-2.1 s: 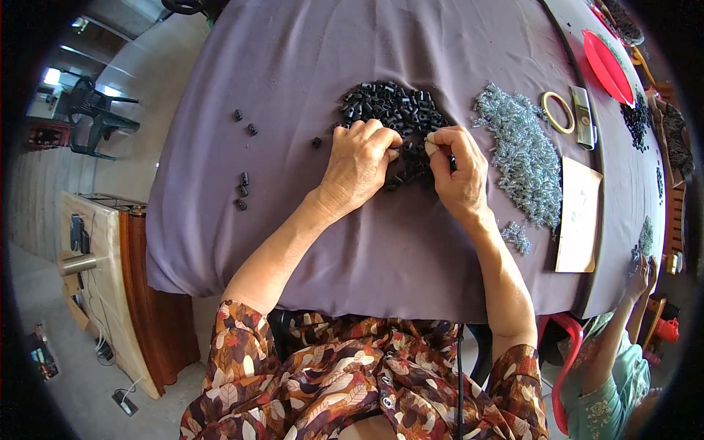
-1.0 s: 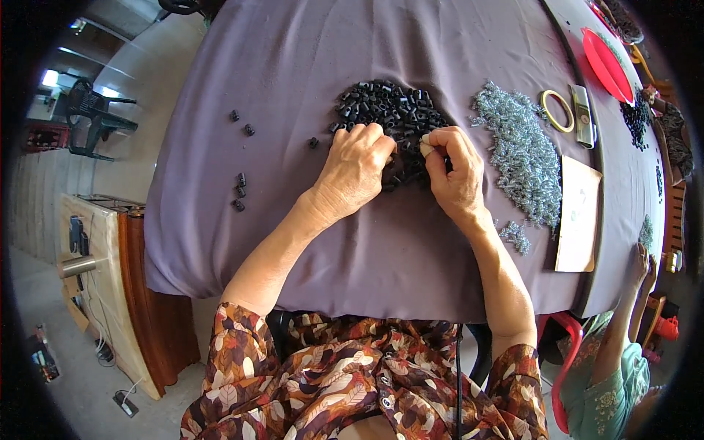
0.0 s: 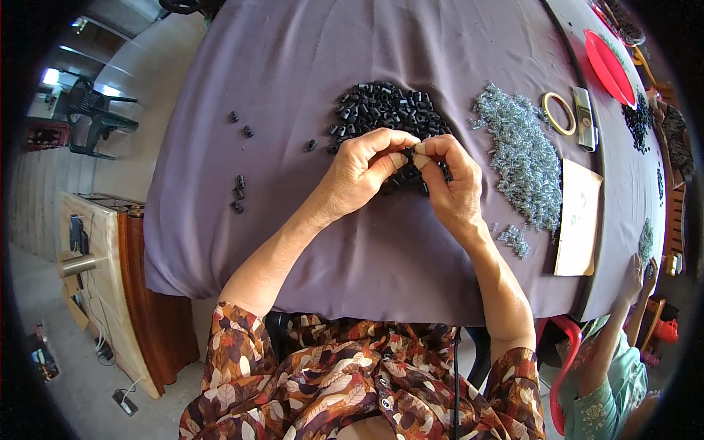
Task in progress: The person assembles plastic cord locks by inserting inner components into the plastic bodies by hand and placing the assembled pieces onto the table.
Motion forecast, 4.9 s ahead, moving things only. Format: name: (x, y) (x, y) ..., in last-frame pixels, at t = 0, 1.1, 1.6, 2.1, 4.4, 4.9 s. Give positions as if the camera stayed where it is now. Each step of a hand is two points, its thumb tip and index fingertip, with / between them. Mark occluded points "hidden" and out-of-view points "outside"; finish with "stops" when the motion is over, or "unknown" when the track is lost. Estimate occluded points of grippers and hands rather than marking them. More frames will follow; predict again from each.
black plastic cord lock body: (408, 154) (406, 156) (380, 123) (357, 104) hidden (372, 111)
left hand: (403, 155)/(411, 146) (400, 150)/(408, 147) (369, 117)/(378, 116) (348, 103)/(354, 100) unknown
right hand: (421, 158)/(423, 153) (413, 167)/(418, 161) (418, 159)/(429, 154) (408, 168)/(406, 162) (404, 174)/(403, 165) (379, 186)/(381, 175)

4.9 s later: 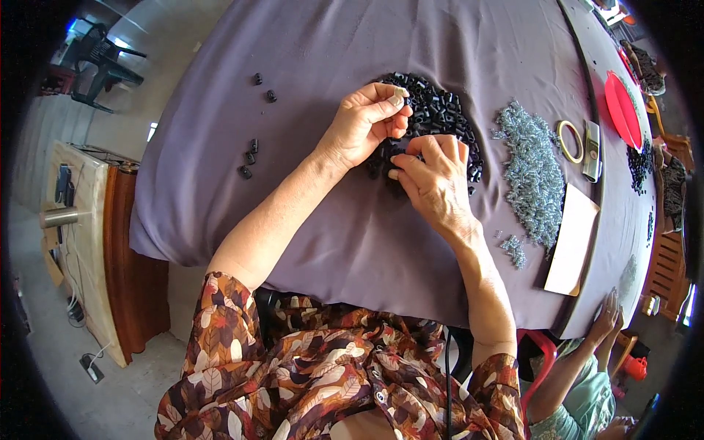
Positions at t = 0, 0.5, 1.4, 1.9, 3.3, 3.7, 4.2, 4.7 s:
black plastic cord lock body: (405, 101) (413, 109) (440, 144) (441, 146) (436, 152) (442, 156) (443, 159) (441, 162)
black cord lock plunger: hidden (434, 148) (441, 149) (442, 149) (436, 153) (441, 157) (442, 160) hidden
left hand: (397, 95)/(404, 95) (405, 106)/(410, 104) (432, 140)/(432, 136) (434, 147)/(436, 140) (432, 147)/(432, 146) (435, 153)/(435, 153) (438, 157)/(435, 157) (432, 155)/(425, 136)
right hand: (398, 175)/(401, 164) (438, 158)/(437, 148) (447, 148)/(439, 147) (446, 148)/(439, 150) (440, 150)/(440, 160) (445, 156)/(448, 166) (442, 158)/(445, 157) (428, 167)/(426, 147)

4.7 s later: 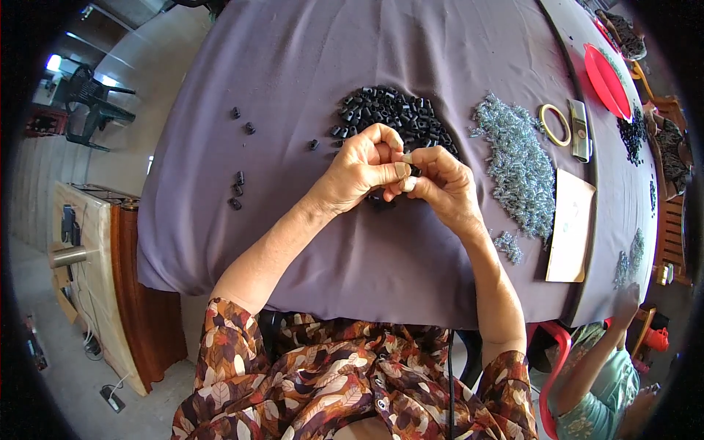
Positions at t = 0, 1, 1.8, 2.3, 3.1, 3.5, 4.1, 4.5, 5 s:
black plastic cord lock body: (414, 170) (409, 174) (398, 136) (335, 118) (265, 106) stops
black plastic cord lock body: (313, 144) (313, 144) (313, 144) (313, 144) (313, 144) (335, 145) (369, 148) (393, 151) (403, 158)
left hand: (407, 164)/(398, 147) (408, 167)/(407, 156) (390, 137)/(399, 132) (306, 89)/(307, 88) (314, 101)/(311, 99) (346, 128)/(339, 128) (321, 148)/(311, 141) (394, 153)/(392, 145) (403, 165)/(398, 151)
right hand: (405, 177)/(402, 156) (396, 187)/(408, 170) (455, 143)/(458, 133) (476, 141)/(475, 134) (478, 138)/(479, 135) (479, 142)/(478, 135) (472, 140)/(476, 138) (436, 157)/(432, 149) (427, 160)/(428, 155)

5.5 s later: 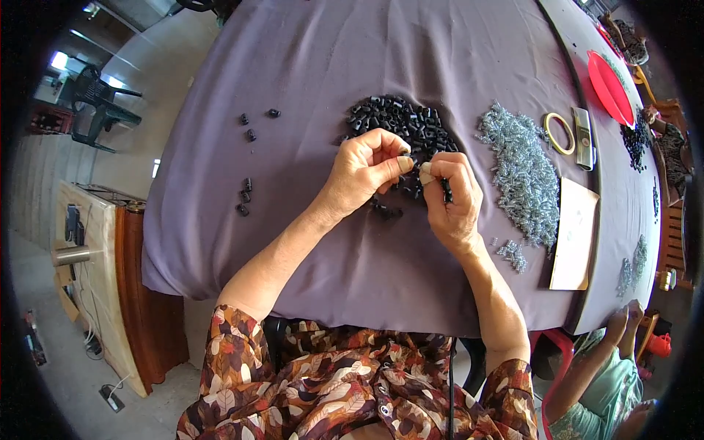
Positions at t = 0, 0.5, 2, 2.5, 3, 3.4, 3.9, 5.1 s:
black plastic cord lock body: (409, 158) (408, 158) (384, 131) (393, 139) (393, 141) (394, 141) (395, 141) (405, 153)
left hand: (408, 163)/(407, 153) (403, 153)/(408, 150) (375, 124)/(383, 122) (383, 131)/(390, 129) (384, 132)/(389, 131) (385, 134)/(391, 132) (387, 133)/(394, 130) (397, 145)/(404, 142)
right hand: (431, 173)/(433, 169) (428, 174)/(435, 169) (409, 188)/(406, 181) (399, 191)/(405, 182) (399, 188)/(405, 180) (399, 189)/(398, 177) (399, 190)/(393, 178) (436, 162)/(427, 155)

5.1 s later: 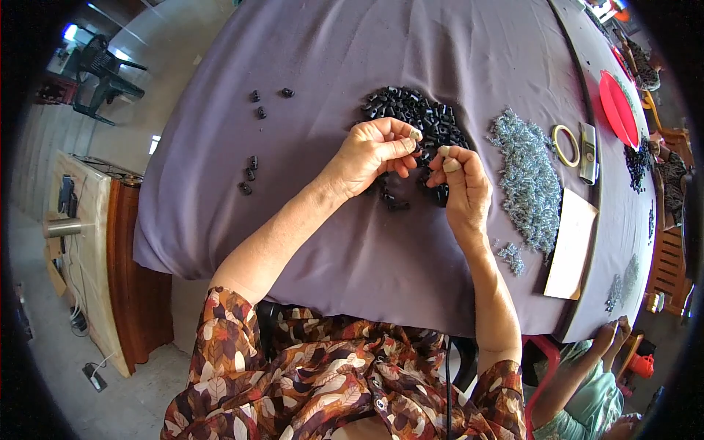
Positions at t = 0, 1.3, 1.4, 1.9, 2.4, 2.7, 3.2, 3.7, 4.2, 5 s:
black plastic cord lock body: (418, 146) (427, 156) (428, 157) (429, 161) (432, 166) (431, 167) (431, 168) (428, 168) (430, 172) (432, 178)
black cord lock plunger: (443, 158) (432, 162) (432, 162) (431, 164) (433, 168) (434, 170) hidden hidden hidden hidden
left hand: (411, 138)/(418, 135) (423, 150)/(426, 147) (423, 151)/(427, 149) (425, 155)/(427, 151) (428, 159)/(431, 158) (428, 162)/(430, 161) (428, 163)/(429, 163) (427, 161)/(428, 159) (428, 168)/(428, 168) (431, 173)/(425, 179)
right hand: (448, 159)/(439, 151) (433, 166)/(438, 161) (432, 166)/(437, 161) (433, 167)/(439, 163) (432, 170)/(438, 172) (431, 173)/(437, 175) (432, 173)/(437, 175) (429, 171)/(437, 174) (431, 175)/(436, 175) (435, 179)/(440, 181)

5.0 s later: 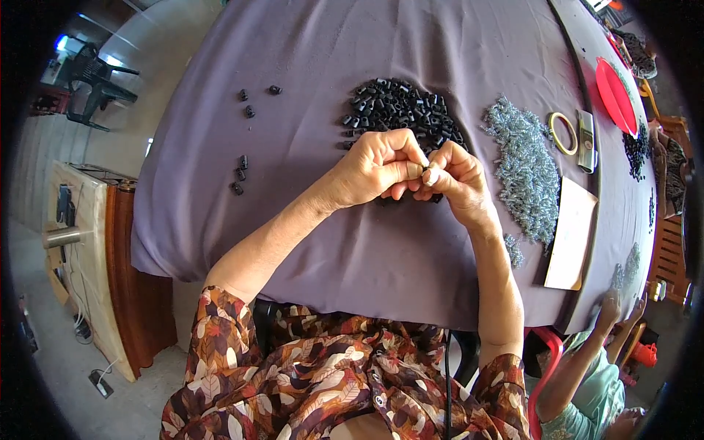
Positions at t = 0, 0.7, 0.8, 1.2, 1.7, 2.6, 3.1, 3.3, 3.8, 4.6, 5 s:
black plastic cord lock body: (425, 169) (423, 159) (423, 159) (422, 163) (426, 164) hidden hidden hidden hidden (300, 96) (300, 96)
black plastic cord lock body: hidden hidden hidden hidden hidden hidden hidden hidden hidden (370, 104) (411, 148)
left hand: (423, 165)/(417, 171) (422, 158)/(420, 153) (422, 157)/(418, 147) (420, 149)/(417, 146) (423, 156)/(419, 152) (311, 84)/(307, 85) (305, 85)/(302, 88) (307, 85)/(303, 87) (347, 97)/(341, 98) (365, 106)/(361, 100) (405, 152)/(407, 140)
right hand: (427, 171)/(433, 173) (424, 166)/(433, 166) (426, 166)/(430, 159) (415, 173)/(417, 155) (417, 173)/(422, 159) (491, 142)/(486, 126) (488, 141)/(487, 133) (486, 142)/(486, 136) (471, 143)/(472, 137) (439, 156)/(438, 148) (428, 159)/(431, 151)

